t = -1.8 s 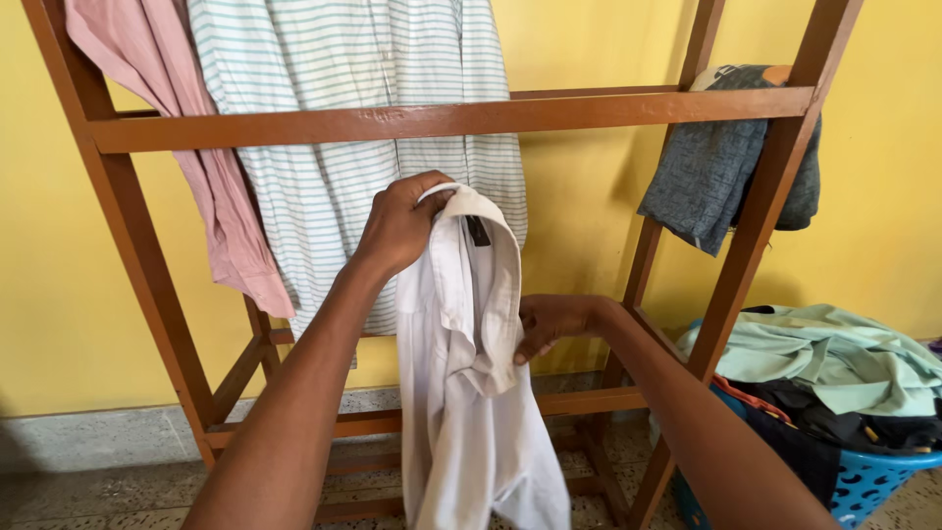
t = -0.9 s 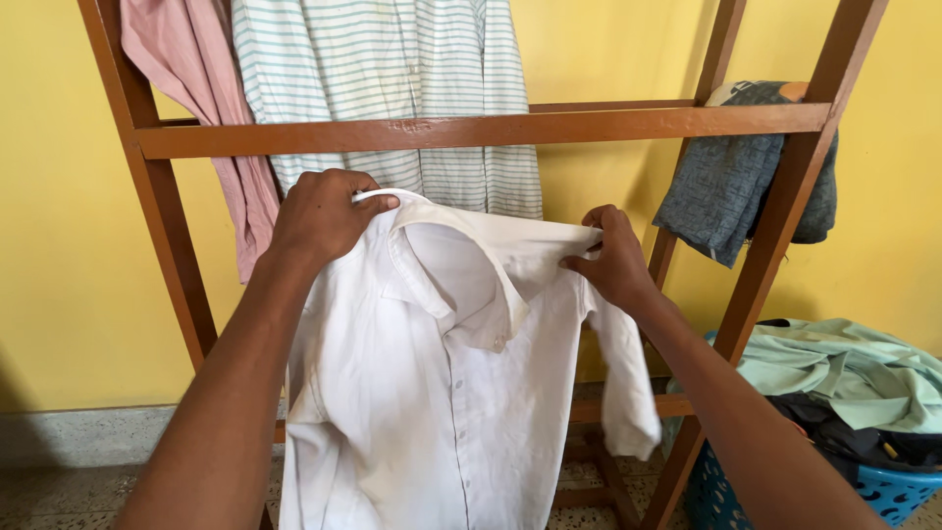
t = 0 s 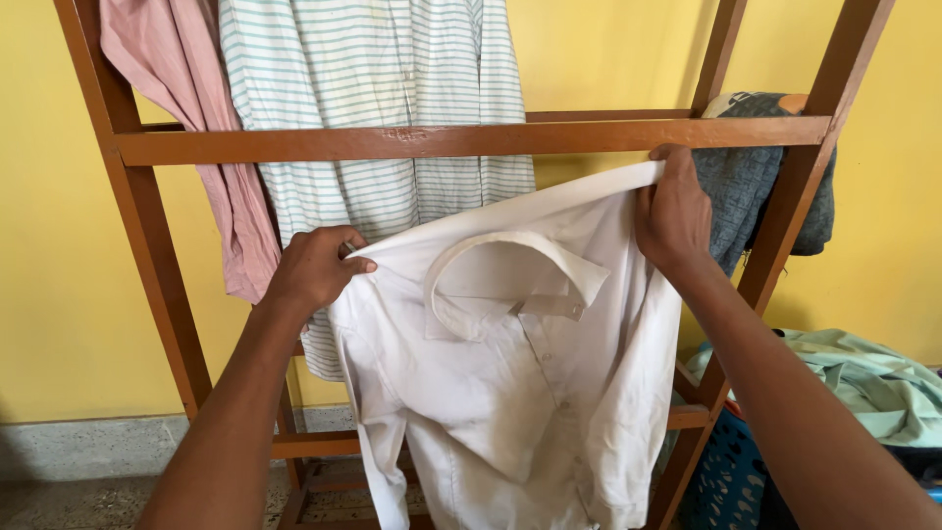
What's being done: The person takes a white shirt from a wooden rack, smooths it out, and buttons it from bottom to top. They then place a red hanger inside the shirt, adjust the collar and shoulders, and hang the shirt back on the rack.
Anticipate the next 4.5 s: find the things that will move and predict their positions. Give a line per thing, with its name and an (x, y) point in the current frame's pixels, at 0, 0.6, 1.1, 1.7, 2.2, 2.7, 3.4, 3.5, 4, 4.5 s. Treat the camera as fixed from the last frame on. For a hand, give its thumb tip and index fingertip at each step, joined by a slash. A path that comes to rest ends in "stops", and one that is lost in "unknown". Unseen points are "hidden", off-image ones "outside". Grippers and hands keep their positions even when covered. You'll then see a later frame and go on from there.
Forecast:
white button-up shirt: (508, 368) (512, 365) (493, 366) (503, 368) (502, 351) (495, 337) (501, 229) (501, 217) (505, 260) (499, 257)
left hand: (375, 267)/(362, 255) (373, 239)/(369, 245) (394, 248)/(370, 219) (389, 241)/(384, 235) (394, 193)/(384, 190) (403, 210)/(388, 189) (369, 44)/(383, 27) (375, 31)/(390, 11) (446, 119)/(417, 128) (449, 114)/(418, 124)
right hand: (645, 179)/(657, 158) (655, 169)/(666, 166) (655, 180)/(657, 180) (665, 184)/(667, 185) (674, 155)/(684, 160) (667, 147)/(674, 163) (676, 24)/(671, 38) (671, 8)/(664, 22) (558, 113)/(575, 127) (547, 117)/(564, 117)

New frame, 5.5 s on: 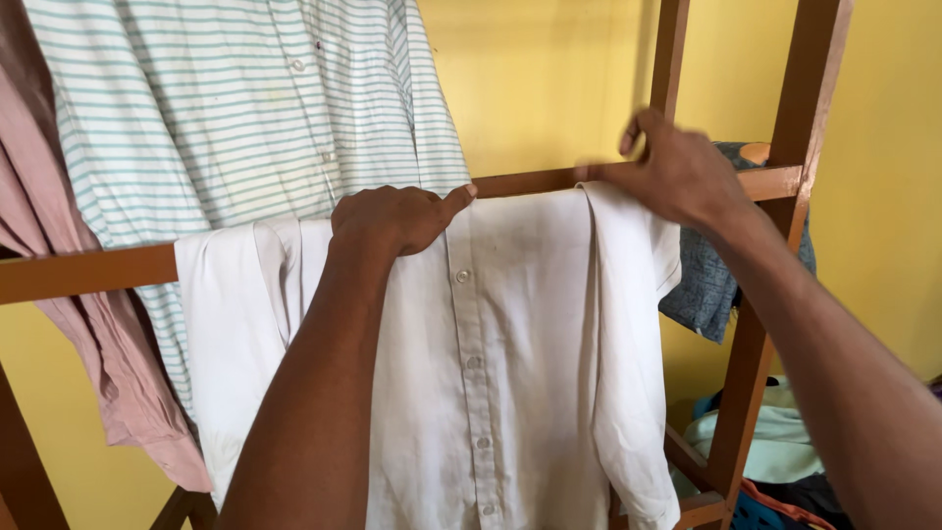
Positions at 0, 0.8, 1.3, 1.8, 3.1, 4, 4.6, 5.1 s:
white button-up shirt: (456, 365) (479, 350) (469, 367) (474, 382) (451, 378) (446, 363) (442, 361) (450, 357)
left hand: (469, 190)/(436, 215) (474, 191)/(443, 221) (460, 171)/(440, 183) (412, 127)/(408, 114) (221, 287)/(197, 275) (220, 219)/(162, 236) (152, 185)/(149, 185) (214, 184)/(184, 194)
right hand: (599, 178)/(640, 161) (693, 83)/(696, 75) (544, 134)/(546, 139) (404, 221)/(426, 222) (374, 206)/(425, 229) (387, 200)/(453, 230) (385, 201)/(448, 233) (381, 198)/(444, 232)

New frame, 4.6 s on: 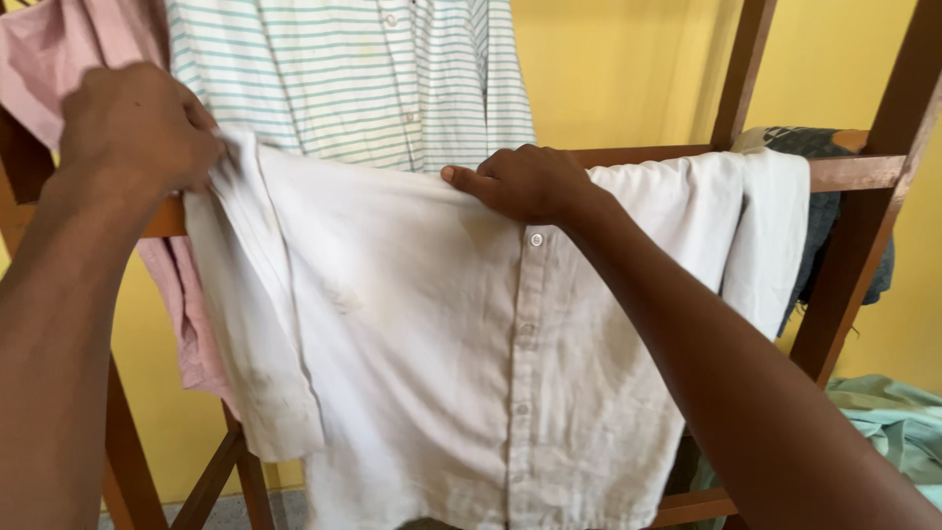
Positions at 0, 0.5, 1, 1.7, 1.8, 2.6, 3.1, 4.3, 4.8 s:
white button-up shirt: (493, 346) (501, 342) (503, 346) (496, 350) (494, 347) (496, 351) (485, 350) (476, 327) (458, 323)
left hand: (208, 144)/(204, 144) (269, 147)/(236, 156) (316, 158)/(270, 177) (355, 170)/(308, 204) (353, 173)/(308, 202) (354, 175)/(308, 201) (311, 169)/(267, 226) (429, 345)/(413, 289) (465, 430)/(462, 407)
right hand: (446, 174)/(505, 212) (443, 171)/(501, 212) (441, 168)/(497, 207) (668, 103)/(674, 95) (737, 171)/(738, 138) (702, 139)/(723, 147) (688, 146)/(709, 179) (552, 331)/(557, 267) (506, 427)/(505, 381)

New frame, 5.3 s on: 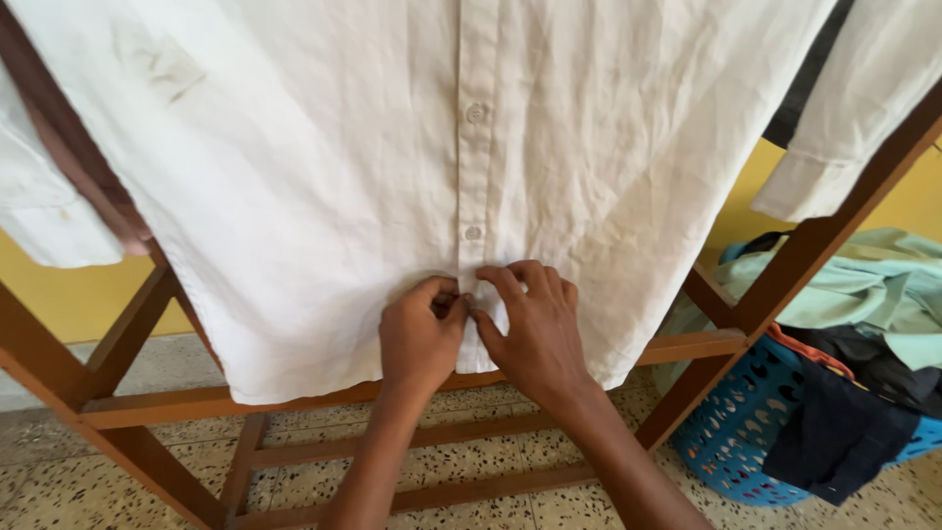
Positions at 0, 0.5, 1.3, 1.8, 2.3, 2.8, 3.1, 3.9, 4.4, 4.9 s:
left hand: (466, 300)/(465, 293) (455, 272)/(458, 270) (469, 292)/(462, 264) (470, 289)/(455, 297) (464, 298)/(463, 296) (468, 286)/(473, 274) (487, 305)/(494, 296) (469, 290)/(463, 295) (470, 278)/(475, 269) (475, 280)/(483, 270)
right hand: (476, 311)/(481, 273) (463, 311)/(473, 275) (484, 291)/(483, 263) (489, 285)/(485, 269) (482, 289)/(477, 292) (488, 288)/(471, 291) (497, 280)/(477, 281) (505, 365)/(517, 362) (494, 328)/(491, 321) (477, 275)/(476, 252)

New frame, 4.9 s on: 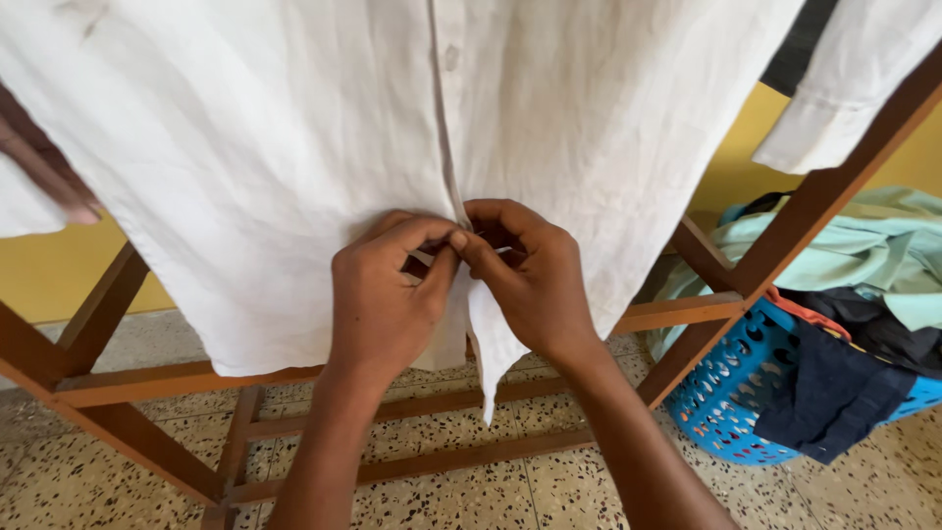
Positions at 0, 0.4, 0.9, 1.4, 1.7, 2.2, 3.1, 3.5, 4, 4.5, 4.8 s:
white button-up shirt: (427, 125) (430, 128) (436, 126) (433, 126) (435, 129) (437, 122) (426, 112) (420, 129) (409, 106) (366, 84) (366, 96)
left hand: (456, 244)/(464, 233) (459, 248)/(462, 229) (445, 234)/(445, 218) (443, 237)/(438, 226) (449, 235)/(449, 229) (449, 239)/(453, 231) (365, 236)/(334, 185) (458, 269)/(448, 260) (433, 271)/(437, 268) (469, 308)/(463, 295) (495, 317)/(487, 312)
right hand: (458, 239)/(457, 216) (464, 230)/(461, 226) (473, 229)/(462, 222) (472, 232)/(475, 228) (480, 228)/(472, 226) (486, 224)/(481, 220) (496, 267)/(513, 260) (449, 317)/(466, 307) (441, 310)/(449, 292) (383, 106)/(448, 27) (439, 61)/(457, 44)

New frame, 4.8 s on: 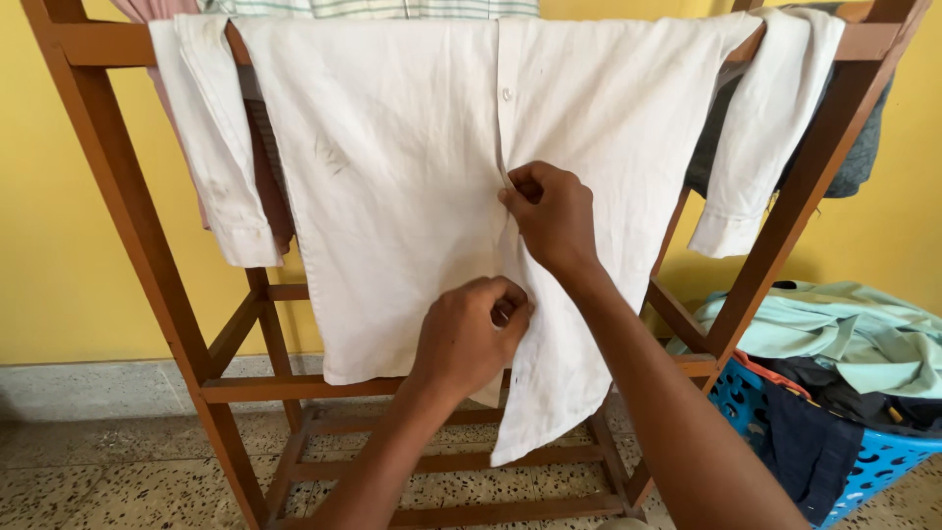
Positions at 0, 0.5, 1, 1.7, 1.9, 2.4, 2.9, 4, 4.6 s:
white button-up shirt: (471, 206) (477, 202) (481, 211) (483, 217) (480, 224) (482, 227) (480, 237) (483, 225) (481, 218)
left hand: (526, 309)/(521, 308) (509, 219)/(495, 199) (492, 210)/(491, 210) (493, 199)/(496, 191) (478, 208)/(480, 199) (488, 230)/(484, 228) (494, 173)/(480, 173) (500, 125)/(502, 130) (421, 121)/(415, 119)
right hand: (504, 191)/(511, 182) (513, 198)/(512, 206) (510, 198)/(507, 213) (521, 189)/(518, 204) (527, 195)/(529, 206) (497, 110)/(529, 114) (520, 114)/(518, 128) (516, 114)/(519, 132) (557, 121)/(565, 126)

